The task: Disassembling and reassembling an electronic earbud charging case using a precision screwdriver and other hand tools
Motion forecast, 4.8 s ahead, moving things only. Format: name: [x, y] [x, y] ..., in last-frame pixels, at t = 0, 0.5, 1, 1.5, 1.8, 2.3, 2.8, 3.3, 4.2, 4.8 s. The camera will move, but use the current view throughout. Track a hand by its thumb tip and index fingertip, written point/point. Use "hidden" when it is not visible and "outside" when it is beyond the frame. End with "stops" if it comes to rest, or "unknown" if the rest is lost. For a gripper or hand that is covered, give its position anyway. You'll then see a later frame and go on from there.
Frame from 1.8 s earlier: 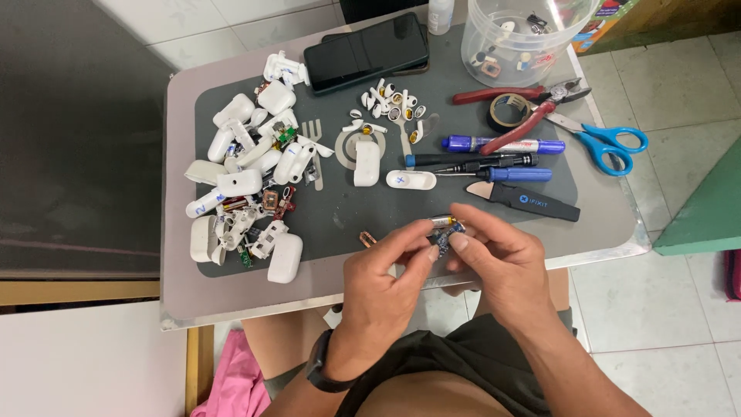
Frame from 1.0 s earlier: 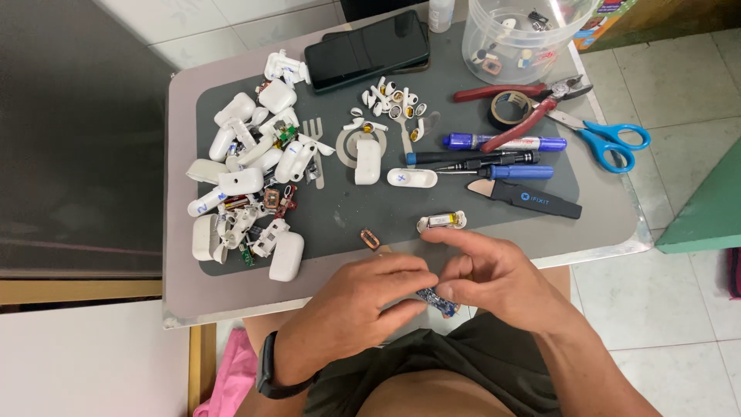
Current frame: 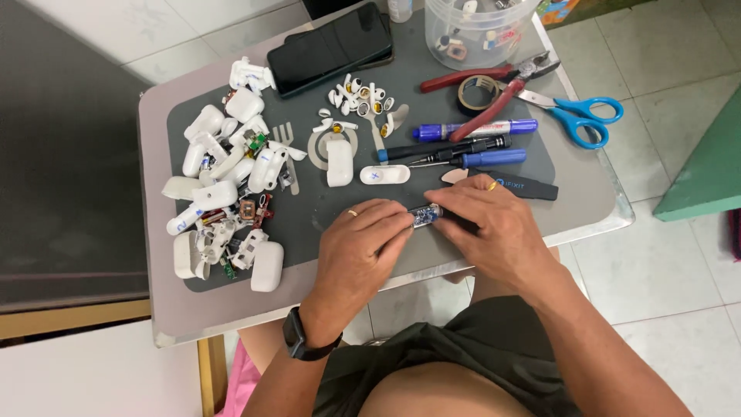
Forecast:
black precision screwdriver with silver rings: [465, 149] [465, 149] [465, 149] [465, 149] [465, 149] [465, 149] [465, 149] [461, 152] [477, 144] [499, 135]
left hand: [412, 224]/[416, 215] [414, 218]/[419, 211] [411, 221]/[420, 214] [410, 225]/[414, 211] [405, 226]/[413, 210] [415, 231]/[412, 209] [411, 234]/[410, 219] [409, 236]/[408, 223] [358, 206]/[341, 178] [325, 170]/[326, 135]
right hand: [436, 217]/[429, 197] [438, 214]/[430, 193] [437, 214]/[428, 199] [435, 213]/[426, 207] [437, 214]/[427, 209] [437, 215]/[428, 207] [528, 138]/[524, 131] [507, 142]/[476, 144] [496, 151]/[468, 138] [501, 118]/[471, 124]

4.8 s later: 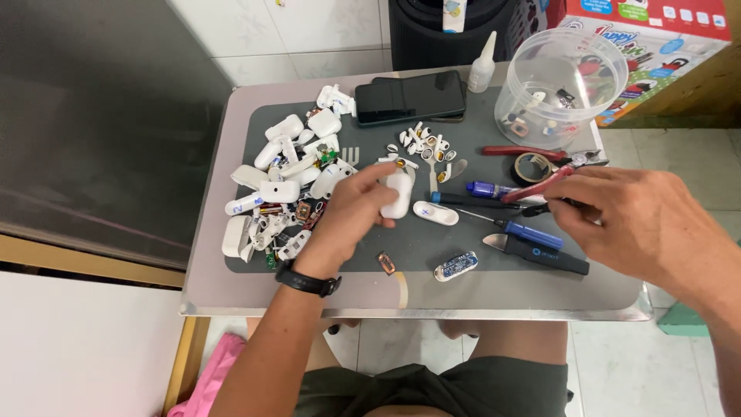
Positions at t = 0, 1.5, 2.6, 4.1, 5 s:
black precision screwdriver with silver rings: [556, 207] [630, 240] [451, 157] [535, 267] [524, 277]
white earbud case shell: [397, 195] [356, 218] stops
left hand: [395, 196]/[398, 167] [394, 148]/[388, 160] [434, 258]/[431, 266] [450, 275]/[439, 256] [449, 273]/[438, 262]
right hand: [565, 194]/[536, 192] [641, 235]/[669, 227] [442, 154]/[455, 144] [528, 268]/[557, 241] [526, 282]/[555, 254]

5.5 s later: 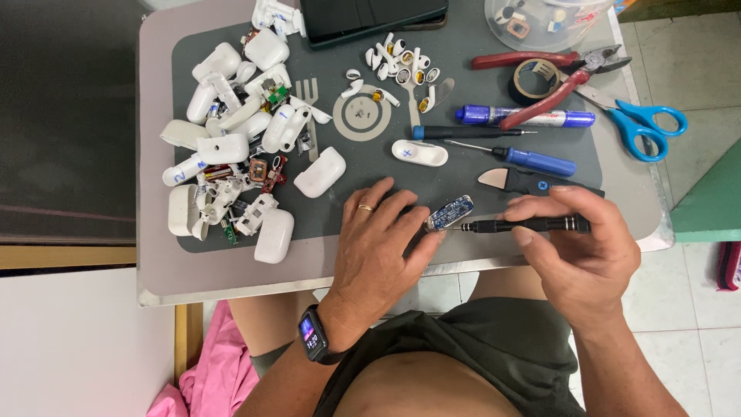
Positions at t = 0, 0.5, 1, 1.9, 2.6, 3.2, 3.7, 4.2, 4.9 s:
left hand: [439, 227]/[423, 220] [440, 229]/[423, 220] [440, 228]/[424, 220] [440, 228]/[424, 219] [439, 227]/[425, 219] [442, 228]/[425, 218] [442, 228]/[426, 220] [440, 227]/[426, 217] [441, 234]/[442, 217]
right hand: [522, 228]/[555, 193] [520, 230]/[553, 195] [525, 230]/[558, 194] [518, 216]/[547, 172] [522, 215]/[550, 174] [526, 222]/[561, 180] [526, 228]/[562, 183] [526, 230]/[560, 189] [524, 234]/[560, 195]

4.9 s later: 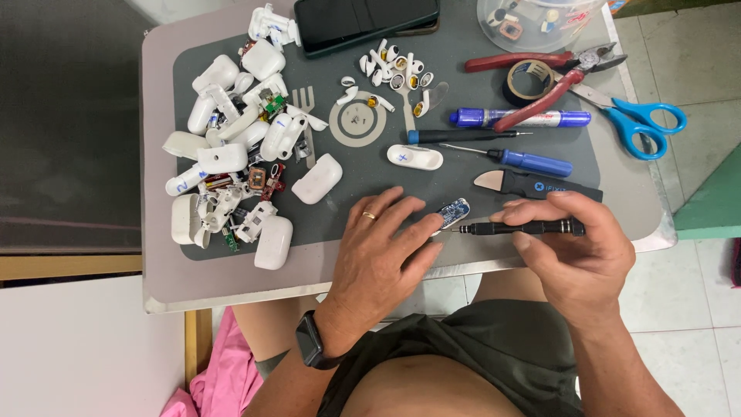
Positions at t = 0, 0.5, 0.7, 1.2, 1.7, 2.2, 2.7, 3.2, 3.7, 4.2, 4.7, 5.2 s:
black precision screwdriver with silver rings: [518, 227] [518, 227] [518, 227] [518, 227] [520, 228] [508, 228] [510, 222] [507, 226] [504, 219] [505, 225] [495, 227] [483, 232]
left hand: [435, 237]/[436, 221] [433, 227]/[436, 224] [431, 229]/[433, 226] [431, 230]/[435, 226] [437, 236]/[424, 227] [430, 234]/[424, 229] [424, 230]/[421, 227] [426, 232]/[421, 228] [426, 232]/[423, 230] [432, 234]/[420, 211] [430, 231]/[423, 218] [431, 231]/[423, 219]
right hand: [519, 236]/[552, 196] [517, 234]/[550, 197] [518, 234]/[550, 198] [519, 235]/[550, 197] [522, 233]/[557, 194] [508, 234]/[541, 195] [512, 222]/[535, 185] [509, 225]/[532, 190] [497, 220]/[510, 177] [500, 225]/[505, 186] [487, 229]/[483, 192] [476, 233]/[474, 204]

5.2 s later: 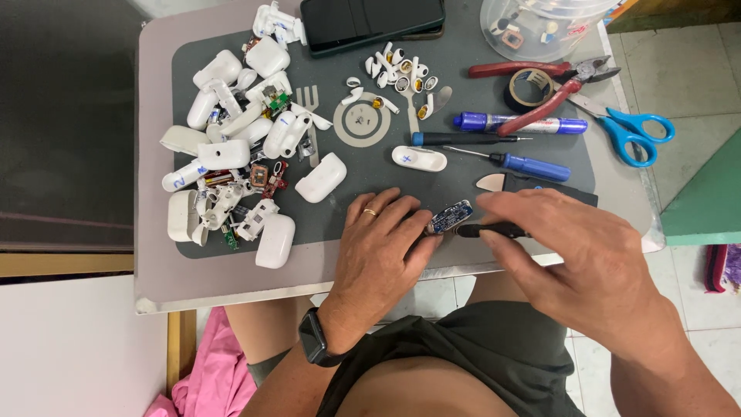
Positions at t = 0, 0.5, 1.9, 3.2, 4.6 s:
small blue circuit board: [449, 217] [444, 222] [435, 224] [440, 218] [433, 227]
black precision screwdriver with silver rings: [493, 231] [472, 231] hidden [448, 232] hidden
right hand: [485, 232]/[485, 203] [453, 238]/[454, 210] [433, 230]/[399, 205] [419, 234]/[418, 208] [423, 224]/[407, 225]

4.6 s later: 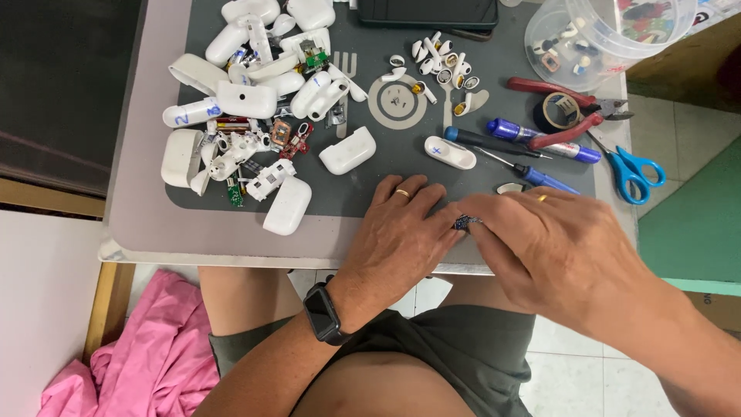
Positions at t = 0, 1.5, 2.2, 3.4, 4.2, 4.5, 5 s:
small blue circuit board: [465, 221] [468, 208] [467, 217] [459, 209] [457, 208] [462, 210] [484, 217]
white inner case housing with battery: hidden [473, 219] [470, 225] [475, 220] [474, 221] [478, 221] [488, 223]
black precision screwdriver with silver rings: hidden [567, 208] [588, 211] [561, 227] [557, 229] [559, 227] [561, 223]
left hand: [460, 227]/[459, 206] [454, 217]/[454, 199] [449, 223]/[456, 209] [465, 218]/[463, 211] [464, 219]/[462, 208] [467, 222]/[467, 210] [478, 223]/[480, 214]
right hand: [483, 214]/[469, 212] [604, 197]/[601, 181] [609, 209]/[631, 185] [581, 221]/[599, 190] [571, 225]/[590, 191] [575, 223]/[594, 190] [582, 221]/[602, 190]

